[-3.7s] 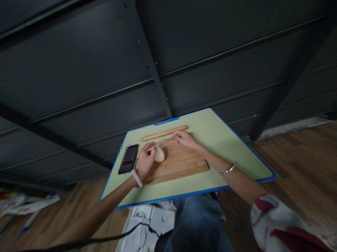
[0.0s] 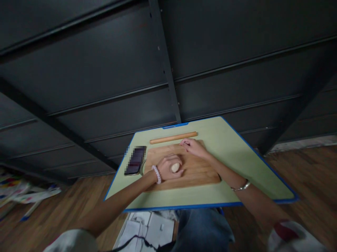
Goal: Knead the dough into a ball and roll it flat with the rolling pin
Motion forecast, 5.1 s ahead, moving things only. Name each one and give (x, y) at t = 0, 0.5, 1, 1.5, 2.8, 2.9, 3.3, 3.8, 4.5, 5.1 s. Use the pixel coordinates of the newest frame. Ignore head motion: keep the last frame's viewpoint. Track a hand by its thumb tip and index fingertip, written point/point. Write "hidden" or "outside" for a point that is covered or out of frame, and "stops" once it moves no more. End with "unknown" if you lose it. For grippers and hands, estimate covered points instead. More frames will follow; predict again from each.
pale dough ball: (175, 167) (170, 156) (172, 157) (168, 155) (174, 155) (173, 157) (175, 162) (185, 160) (168, 159) (176, 163)
left hand: (182, 171)/(181, 168) (172, 148)/(174, 151) (174, 154)/(175, 156) (174, 151)/(172, 155) (169, 145)/(172, 149) (169, 148)/(171, 150) (177, 158)/(181, 156) (194, 159)/(188, 164) (172, 151)/(174, 146) (184, 163)/(182, 166)

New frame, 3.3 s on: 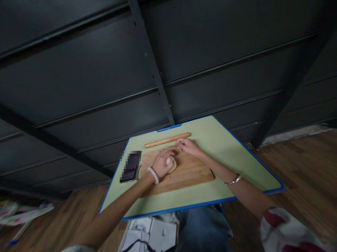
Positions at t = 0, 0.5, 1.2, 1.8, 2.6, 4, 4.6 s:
pale dough ball: (171, 164) (180, 161) (164, 161) (171, 165) (163, 156) (162, 155) (165, 158)
left hand: (172, 159)/(176, 157) (188, 158)/(183, 165) (167, 153)/(168, 148) (179, 163)/(177, 167) (163, 148)/(165, 151) (156, 146)/(162, 150) (166, 151)/(171, 152)

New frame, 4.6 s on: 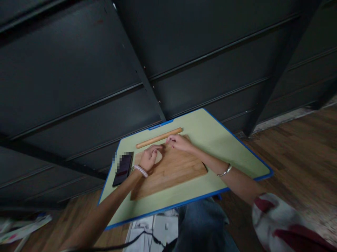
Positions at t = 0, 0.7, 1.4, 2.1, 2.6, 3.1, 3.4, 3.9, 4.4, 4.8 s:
pale dough ball: (157, 157) (158, 153) (158, 159) (159, 152) (156, 160) (162, 162) (167, 157) (157, 156) (159, 162) (160, 159)
left hand: (157, 150)/(163, 150) (154, 142)/(156, 147) (162, 153)/(164, 152) (162, 142)/(163, 150) (160, 155)/(160, 153) (169, 163)/(171, 156) (173, 155)/(172, 159) (153, 150)/(156, 151) (163, 158)/(168, 160) (168, 156)/(166, 164)

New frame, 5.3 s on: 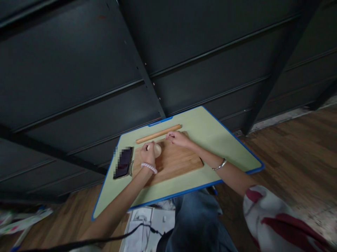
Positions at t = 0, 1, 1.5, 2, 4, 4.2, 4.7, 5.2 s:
pale dough ball: (158, 152) (157, 149) (152, 161) (164, 165) hidden (147, 155) (153, 157) (155, 151)

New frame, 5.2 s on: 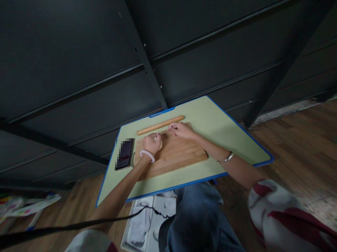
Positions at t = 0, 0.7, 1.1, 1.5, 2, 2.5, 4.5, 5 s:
pale dough ball: (157, 143) (159, 145) (168, 144) (168, 136) (154, 142) (164, 140) (158, 143) (166, 150)
left hand: (160, 133)/(160, 141) (161, 149)/(162, 137) (174, 146)/(175, 141) (176, 131)/(174, 137) (153, 136)/(152, 135) (167, 139)/(166, 140) (154, 137)/(155, 138) (174, 150)/(173, 151)

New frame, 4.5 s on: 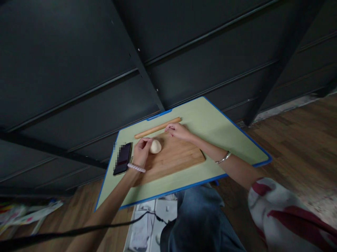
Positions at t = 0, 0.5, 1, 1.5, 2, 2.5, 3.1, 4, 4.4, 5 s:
pale dough ball: (155, 146) (163, 153) (161, 149) (157, 151) (163, 155) (151, 150) (156, 152) (153, 150) (157, 157) (171, 151)
left hand: (151, 140)/(152, 141) (171, 153)/(171, 154) (163, 139)/(162, 148) (159, 150)/(158, 144) (172, 155)/(171, 154) (143, 140)/(150, 143) (161, 151)/(165, 148) (149, 142)/(156, 143) (162, 158)/(164, 150) (178, 149)/(173, 155)
right hand: (167, 129)/(166, 132) (168, 129)/(165, 132) (167, 129)/(166, 132) (168, 130)/(166, 132) (168, 131)/(166, 133) (168, 129)/(166, 132) (168, 130)/(167, 130) (171, 132)/(171, 128) stops

